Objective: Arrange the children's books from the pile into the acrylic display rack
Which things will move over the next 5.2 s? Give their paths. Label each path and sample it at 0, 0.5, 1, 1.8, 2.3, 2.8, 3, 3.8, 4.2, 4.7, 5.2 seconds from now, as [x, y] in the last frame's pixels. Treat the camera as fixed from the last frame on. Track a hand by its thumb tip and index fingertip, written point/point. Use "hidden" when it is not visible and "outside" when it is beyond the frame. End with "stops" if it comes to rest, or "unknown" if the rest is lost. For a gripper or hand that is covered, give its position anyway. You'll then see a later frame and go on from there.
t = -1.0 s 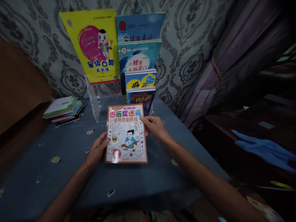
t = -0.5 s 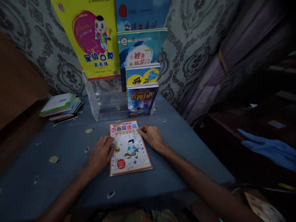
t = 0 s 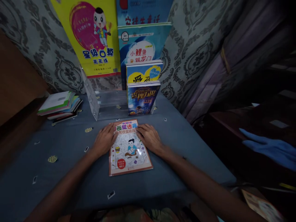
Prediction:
left hand: [116, 133]/[116, 126] [115, 132]/[117, 125] [117, 133]/[116, 125] [137, 146]/[140, 129] [141, 164]/[151, 146] [143, 184]/[156, 167] [144, 189]/[156, 167] [149, 187]/[139, 156] [135, 169]/[131, 152] [120, 142]/[114, 131] [111, 126]/[111, 127]
right hand: [137, 132]/[135, 130] [117, 133]/[114, 126] [134, 128]/[130, 122] [136, 122]/[131, 119] [135, 125]/[130, 121] [134, 126]/[130, 122] [133, 128]/[131, 122] [133, 135]/[131, 125] [130, 147]/[123, 137] [134, 143]/[132, 133] [137, 140]/[134, 135]

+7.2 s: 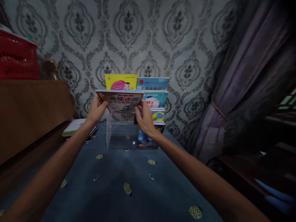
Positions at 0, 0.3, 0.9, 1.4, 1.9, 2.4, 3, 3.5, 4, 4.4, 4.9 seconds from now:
orange-bordered picture puzzle book: [121, 102] [120, 102] [121, 103] [121, 107] [121, 106] [121, 106] [121, 106] [121, 109] stops
left hand: [110, 101]/[108, 94] [109, 99]/[108, 93] [111, 100]/[110, 94] [109, 101]/[108, 99] [109, 101]/[109, 104] [108, 102]/[108, 105] [108, 103]/[108, 106] [101, 123]/[102, 123] [87, 134]/[81, 127] [81, 134]/[79, 129] [77, 134]/[80, 131]
right hand: [136, 107]/[134, 99] [133, 105]/[132, 97] [134, 105]/[132, 102] [130, 107]/[130, 94] [128, 118]/[125, 109] [126, 120]/[123, 113] [128, 121]/[124, 115] [128, 134]/[124, 128] [130, 164]/[126, 158] stops

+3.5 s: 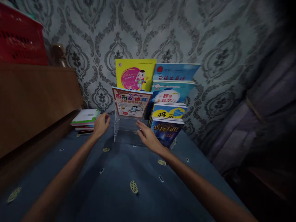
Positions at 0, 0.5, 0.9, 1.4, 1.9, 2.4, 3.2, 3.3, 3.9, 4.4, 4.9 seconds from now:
thin white booklet: [85, 115] [85, 115] [87, 116] [86, 118] [92, 138] [109, 171] [146, 188] stops
left hand: [109, 117]/[109, 116] [93, 126]/[88, 118] [88, 126]/[86, 120] [84, 125]/[87, 123] [95, 150]/[96, 152] [106, 163]/[104, 151] [140, 177]/[138, 158] stops
right hand: [137, 131]/[133, 124] [137, 163]/[133, 155] [137, 163]/[133, 157] [137, 164]/[132, 158] [136, 165]/[131, 159] [136, 165]/[131, 160] [139, 167]/[133, 158] [139, 168]/[132, 157] [142, 168]/[141, 156] [147, 167]/[145, 156] [153, 163]/[146, 154]

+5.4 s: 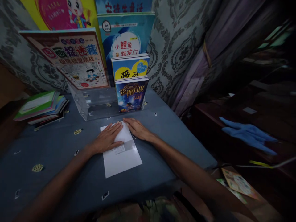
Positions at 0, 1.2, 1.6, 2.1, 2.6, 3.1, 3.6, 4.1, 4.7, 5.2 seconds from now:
thin white booklet: [119, 148] [118, 147] [118, 144] [119, 147] [119, 147] [117, 148] [119, 147] [116, 148] [116, 178] [109, 174]
left hand: [122, 143]/[124, 125] [128, 157]/[136, 145] [133, 181]/[145, 164] [109, 136]/[114, 128] [102, 129]/[110, 124] [104, 129]/[110, 127] [105, 131]/[112, 126] [112, 138]/[115, 130] [118, 166]/[121, 149] [87, 154]/[113, 156]
right hand: [126, 124]/[121, 119] [125, 127]/[122, 121] [125, 128]/[123, 121] [125, 129]/[122, 123] [103, 144]/[100, 142] [105, 186]/[99, 182] [122, 132]/[120, 124] [128, 137]/[123, 131] [141, 201]/[128, 174] [137, 172]/[126, 167]

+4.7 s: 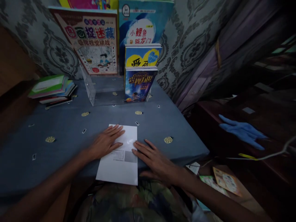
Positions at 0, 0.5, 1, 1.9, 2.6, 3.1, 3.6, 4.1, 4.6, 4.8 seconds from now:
thin white booklet: [119, 154] [116, 145] [114, 115] [91, 41] [95, 48] [95, 49] [95, 52] stops
left hand: [121, 144]/[125, 132] [99, 126]/[119, 133] [105, 122]/[96, 106] [80, 46]/[81, 47] [84, 55]/[75, 47] [83, 55]/[79, 53] [82, 56]/[76, 51] [66, 90]/[62, 87] [65, 95]/[56, 88] [64, 96]/[56, 90]
right hand: [139, 173]/[130, 151] [141, 143]/[132, 139] [130, 112]/[132, 123] [112, 45]/[108, 47] [114, 57]/[114, 42] [115, 57]/[113, 43] [116, 59]/[113, 44] [121, 97]/[114, 91] [128, 113]/[122, 112] [127, 113]/[122, 112]

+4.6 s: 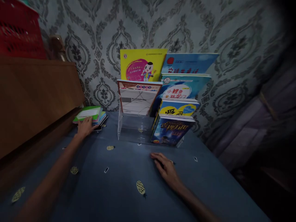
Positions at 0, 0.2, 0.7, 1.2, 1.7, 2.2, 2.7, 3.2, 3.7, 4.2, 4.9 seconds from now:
green booklet with white panel: [88, 114] [89, 115] [88, 116] [90, 136] [97, 167] [128, 183] [152, 189] [152, 189] [151, 187] [151, 188] [154, 190]
left hand: [98, 125]/[93, 117] [97, 126]/[92, 119] [89, 123]/[92, 120] [88, 151]/[95, 145] [93, 167]/[92, 153] [121, 185]/[120, 167] [137, 172]/[137, 163] [132, 160]/[131, 157] [132, 160]/[132, 158] [133, 160]/[133, 154] [153, 168]/[155, 157]
right hand: [155, 160]/[148, 156] [155, 160]/[149, 157] [155, 162]/[148, 158] [155, 162]/[148, 160] [155, 164]/[148, 161] [154, 166]/[147, 161] [155, 167]/[150, 160] [138, 164]/[130, 150] [139, 162]/[135, 150] [157, 157]/[151, 147] [159, 153]/[153, 145]

